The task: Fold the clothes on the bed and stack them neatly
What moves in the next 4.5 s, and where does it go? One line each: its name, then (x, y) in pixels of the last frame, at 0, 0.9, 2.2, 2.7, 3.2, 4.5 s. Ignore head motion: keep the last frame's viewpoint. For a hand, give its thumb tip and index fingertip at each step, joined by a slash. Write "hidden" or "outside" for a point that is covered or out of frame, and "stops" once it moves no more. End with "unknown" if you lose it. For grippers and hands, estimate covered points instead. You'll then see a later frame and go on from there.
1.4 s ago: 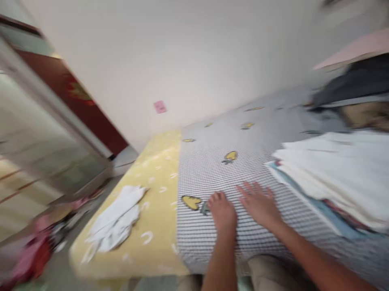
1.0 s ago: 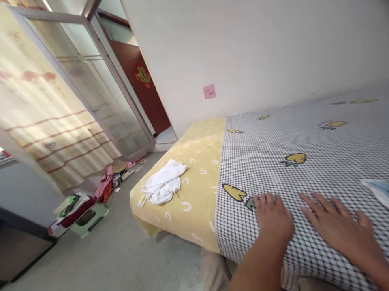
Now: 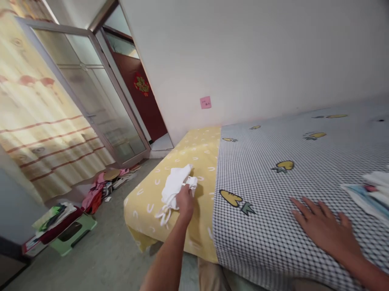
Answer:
white top with tie strings: (177, 188) (268, 223) (249, 222) (245, 240) (243, 256) (258, 270)
left hand: (188, 192)/(192, 192) (242, 215)/(242, 217) (266, 256)/(250, 227) (238, 261)/(233, 243) (206, 279)/(225, 268) outside
right hand: (293, 210)/(290, 196) (299, 208)/(294, 197) (268, 243)/(258, 217) (270, 287)/(254, 261) (283, 282)/(277, 266) (292, 274)/(283, 259)

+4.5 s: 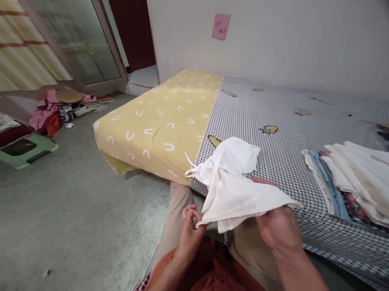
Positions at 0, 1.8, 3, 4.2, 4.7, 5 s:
white top with tie strings: (234, 184) (324, 2) (234, 162) (222, 161) (216, 156) (222, 156)

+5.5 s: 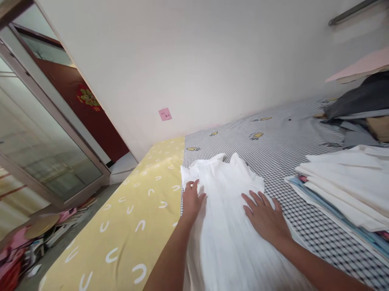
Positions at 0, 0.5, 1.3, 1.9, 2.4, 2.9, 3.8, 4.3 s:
white top with tie strings: (225, 220) (225, 218) (232, 217) (238, 218) (238, 218) (238, 218) (235, 227) (234, 231)
left hand: (203, 195)/(199, 181) (184, 180)/(187, 180) (207, 191)/(210, 189) (211, 185)/(206, 179) (218, 215)/(211, 202) outside/(167, 285) outside outside
right hand: (247, 207)/(244, 196) (248, 206)/(243, 195) (248, 207)/(245, 196) (250, 209)/(246, 197) (248, 208)/(245, 197) (255, 220)/(248, 208) (259, 226)/(251, 212) (259, 226)/(251, 212)

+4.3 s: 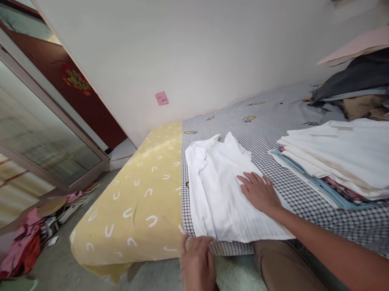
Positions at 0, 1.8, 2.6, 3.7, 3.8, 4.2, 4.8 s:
white top with tie strings: (224, 191) hidden (214, 180) (216, 188) stops
left hand: (201, 246)/(211, 239) (202, 191)/(199, 181) (202, 191)/(199, 180) (203, 190)/(198, 180) (203, 190)/(198, 180) (203, 190)/(199, 180) (205, 198)/(199, 187)

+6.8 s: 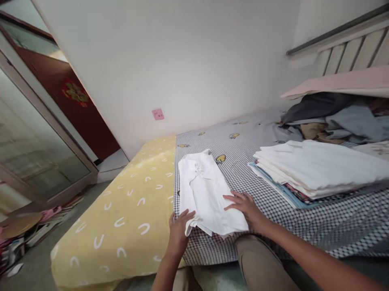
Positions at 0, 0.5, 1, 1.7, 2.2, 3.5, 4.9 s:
white top with tie strings: (207, 194) (220, 232) (217, 204) (211, 204) (211, 203) (211, 203) (209, 199)
right hand: (230, 214)/(224, 211) (276, 281)/outside (224, 181)/(224, 182) (212, 183)/(208, 173) (202, 195)/(201, 187) (205, 198)/(202, 187) (206, 173)/(205, 173)

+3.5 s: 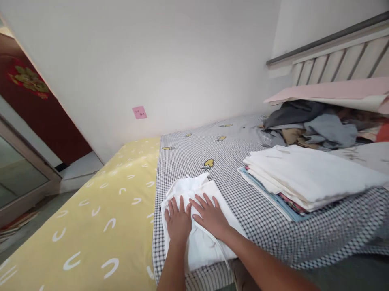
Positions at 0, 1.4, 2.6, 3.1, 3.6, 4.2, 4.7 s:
left hand: (188, 207)/(180, 198) (188, 208)/(180, 199) (178, 210)/(177, 206) (180, 215)/(178, 199) stops
right hand: (193, 215)/(189, 201) (194, 183)/(192, 183) (202, 199)/(193, 196) (197, 202)/(190, 199) (217, 174)/(215, 179) (211, 177)/(212, 178) (220, 178)/(219, 169)

